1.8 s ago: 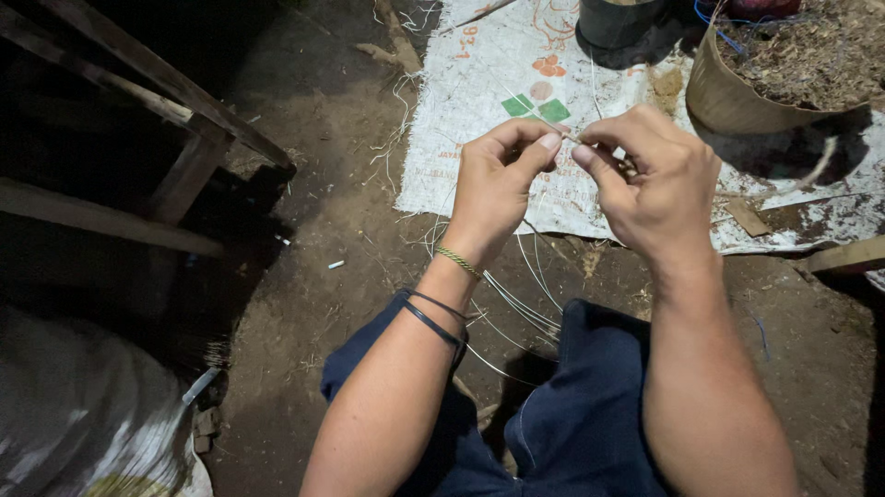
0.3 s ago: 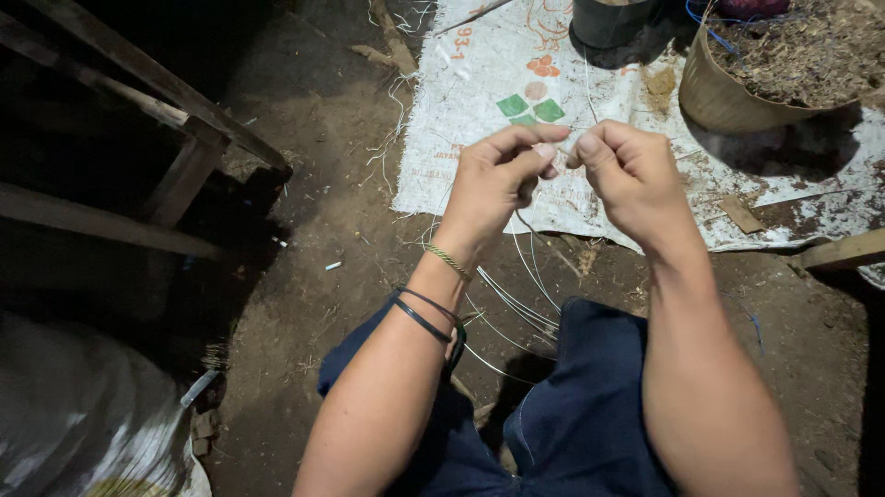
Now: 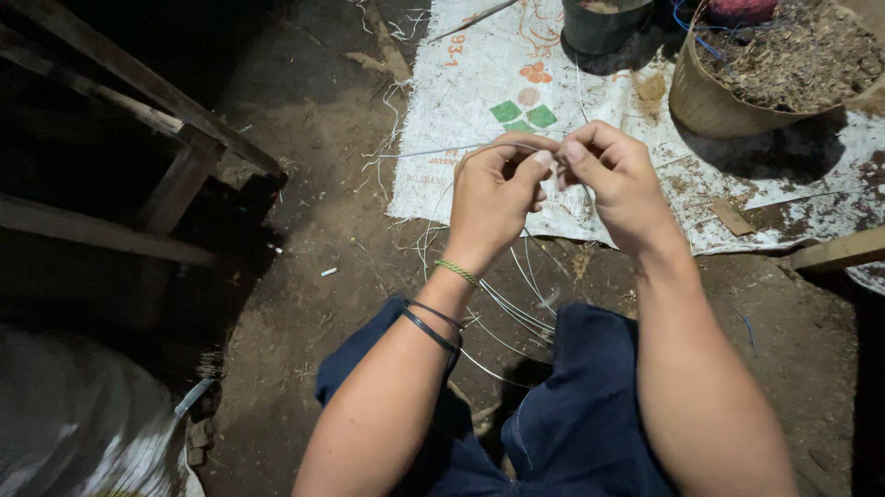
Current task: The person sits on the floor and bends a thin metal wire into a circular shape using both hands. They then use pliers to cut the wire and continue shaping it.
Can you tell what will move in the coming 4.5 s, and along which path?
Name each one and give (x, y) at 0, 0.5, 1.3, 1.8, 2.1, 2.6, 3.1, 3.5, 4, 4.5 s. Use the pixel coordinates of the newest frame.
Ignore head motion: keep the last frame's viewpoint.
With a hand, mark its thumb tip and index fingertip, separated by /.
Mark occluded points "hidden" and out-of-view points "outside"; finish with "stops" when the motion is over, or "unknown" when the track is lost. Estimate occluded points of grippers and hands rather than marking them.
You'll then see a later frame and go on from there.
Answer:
thin metal wire wrapped with twine: (556, 155) (517, 144) (552, 121) (543, 104) (540, 121) (548, 118) (536, 130) (537, 130) (545, 92) (568, 149)
left hand: (544, 155)/(555, 154) (506, 135)/(510, 129) (540, 126)/(543, 112) (531, 109)/(530, 94) (531, 131)/(526, 122) (539, 125)/(533, 140) (533, 140)/(518, 136) (533, 141)/(522, 132) (521, 105)/(526, 83) (564, 168)/(570, 167)
right hand: (570, 146)/(561, 155) (525, 173)/(528, 160) (570, 135)/(568, 131) (556, 116)/(555, 109) (560, 131)/(555, 126) (557, 119)/(558, 112) (547, 137)/(549, 129) (552, 127)/(553, 128) (564, 90)/(560, 98) (581, 130)/(581, 133)

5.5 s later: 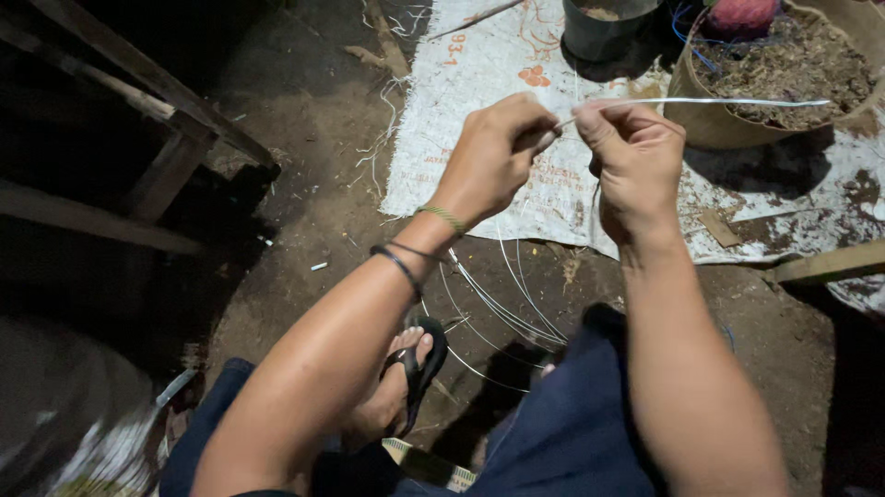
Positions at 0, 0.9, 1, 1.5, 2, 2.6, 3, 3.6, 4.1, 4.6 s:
thin metal wire wrapped with twine: (564, 123) (513, 221) (503, 200) (485, 123) (546, 156) (517, 215) (518, 207) (503, 221) (522, 154) (532, 173)
left hand: (550, 135)/(550, 123) (500, 233)/(503, 229) (493, 213)/(491, 208) (458, 133)/(464, 123) (525, 172)/(522, 164) (509, 226)/(497, 228) (506, 225)/(495, 226) (499, 242)/(494, 251) (504, 163)/(500, 155) (515, 189)/(537, 198)
right hand: (580, 116)/(582, 115) (531, 212)/(526, 209) (518, 195)/(518, 192) (504, 153)/(516, 130) (571, 149)/(570, 142) (524, 201)/(524, 208) (539, 199)/(533, 201) (514, 211)/(515, 207) (545, 145)/(547, 144) (547, 159)/(551, 161)

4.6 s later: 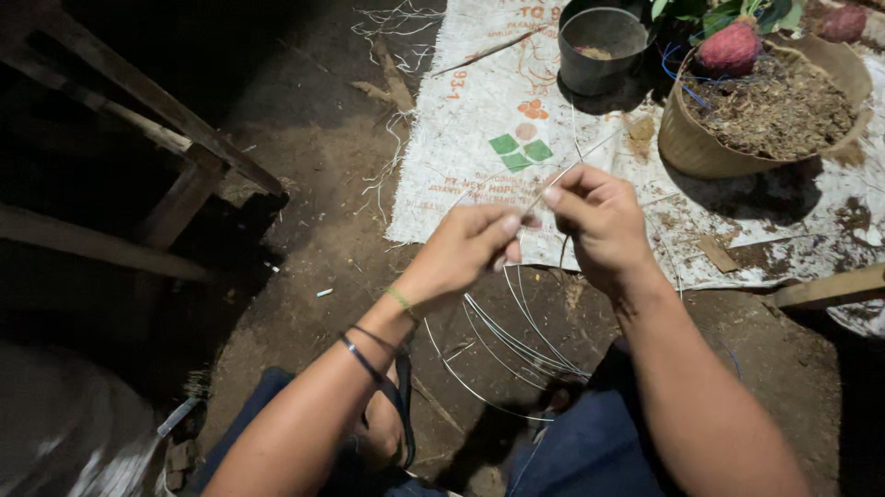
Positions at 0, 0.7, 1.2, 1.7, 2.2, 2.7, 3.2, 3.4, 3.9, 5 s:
thin metal wire wrapped with twine: (534, 204) (519, 180) (519, 193) (530, 180) (525, 185) (523, 223) (520, 189) (537, 175) (532, 211) (513, 218)
left hand: (518, 220)/(538, 228) (504, 194)/(496, 185) (511, 203)/(505, 198) (516, 190)/(510, 191) (516, 193)/(506, 191) (514, 235)/(535, 244) (513, 196)/(507, 191) (509, 200)/(513, 183) (526, 224)/(535, 230) (506, 230)/(501, 221)
right hand: (547, 192)/(551, 194) (536, 173)/(538, 176) (532, 186)/(535, 186) (553, 176)/(542, 170) (541, 183)/(536, 180) (538, 202)/(532, 207) (536, 182)/(539, 187) (554, 168)/(560, 166) (548, 200)/(546, 194) (532, 214)/(533, 212)

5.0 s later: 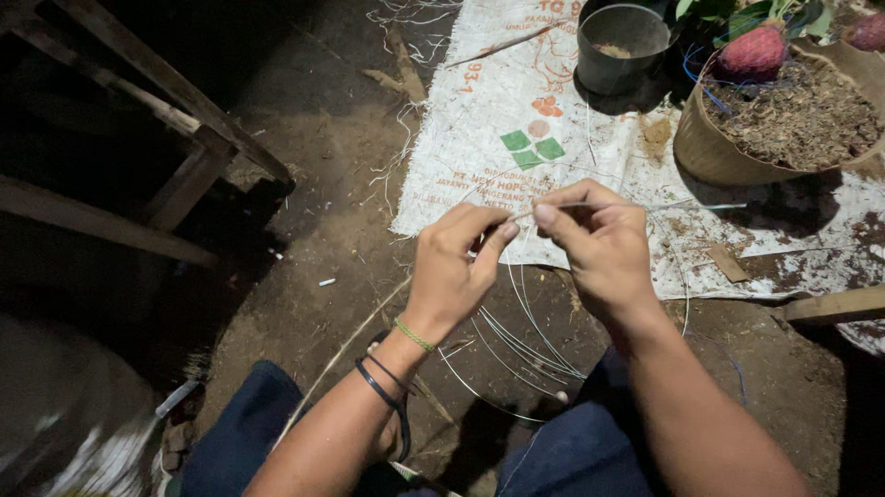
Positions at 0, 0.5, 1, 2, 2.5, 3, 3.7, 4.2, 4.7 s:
thin metal wire wrapped with twine: (520, 215) (552, 190) (526, 207) (512, 216) (511, 219) (560, 162) (535, 167) (537, 196) (547, 164)
left hand: (512, 228)/(508, 218) (522, 218)/(534, 193) (499, 220)/(510, 210) (495, 234)/(490, 230) (499, 233)/(499, 228) (542, 172)/(540, 165) (519, 185)/(526, 183) (508, 214)/(519, 199) (516, 185)/(527, 171)
right hand: (540, 212)/(542, 210) (569, 177)/(571, 182) (541, 202)/(541, 197) (539, 202)/(539, 217) (528, 208)/(530, 205) (577, 155)/(579, 155) (552, 162)/(553, 157) (553, 189)/(553, 186) (568, 160)/(571, 159)

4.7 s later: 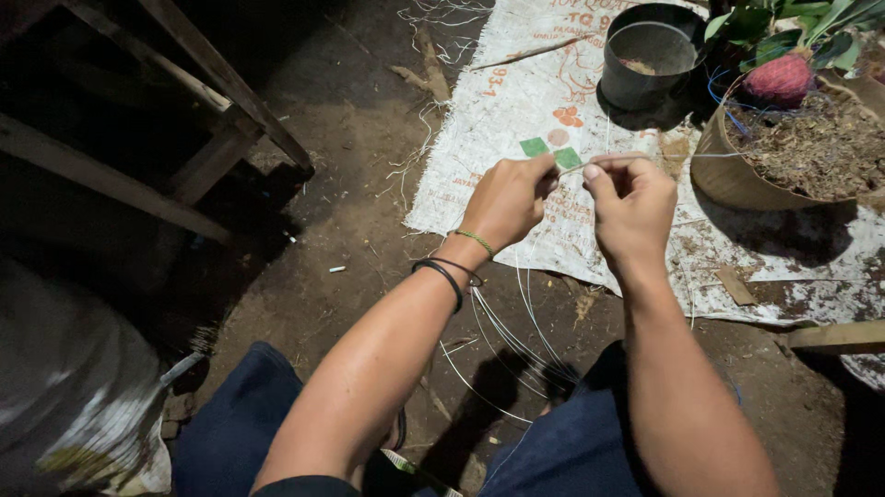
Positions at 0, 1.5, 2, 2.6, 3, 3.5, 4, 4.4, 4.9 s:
thin metal wire wrapped with twine: (570, 170) (571, 195) (568, 183) (564, 188) (568, 177) (559, 209) (563, 204) (557, 199) (558, 184)
left hand: (537, 188)/(550, 175) (544, 220)/(552, 211) (553, 199)/(547, 193) (550, 199)/(557, 205) (548, 189)/(552, 182) (543, 228)/(550, 219) (524, 221)/(541, 209) (551, 216)/(553, 195) (543, 196)/(544, 187)
right hand: (590, 168)/(593, 167) (586, 186)/(591, 183) (588, 178)/(593, 176) (579, 184)/(581, 173) (584, 185)/(588, 172) (578, 198)/(579, 194) (582, 202)/(581, 196) (576, 201)/(566, 185) (573, 196)/(579, 180)

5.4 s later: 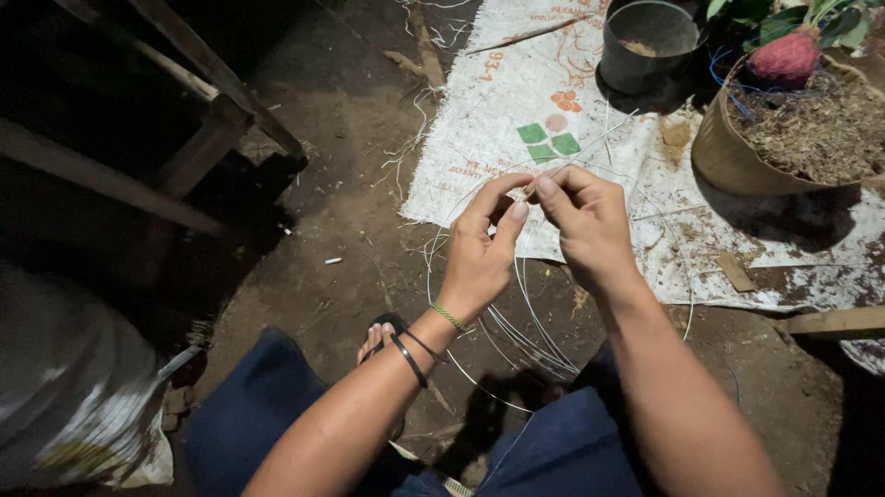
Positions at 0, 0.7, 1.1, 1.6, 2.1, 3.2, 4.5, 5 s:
thin metal wire wrapped with twine: (530, 192) (513, 201) (493, 180) (545, 187) (590, 155) (591, 140) (614, 137) (620, 168)
left hand: (524, 208)/(528, 179) (505, 212)/(504, 206) (481, 165)/(480, 173) (506, 160)/(505, 159) (533, 159)/(540, 150) (542, 137)/(547, 126) (574, 152)/(579, 147) (585, 170)/(575, 181)
right hand: (540, 184)/(531, 193) (517, 203)/(518, 209) (484, 272)/(509, 229) (584, 222)/(585, 210) (640, 177)/(637, 170) (630, 137)/(639, 157) (632, 130)/(637, 137) (636, 182)/(640, 165)

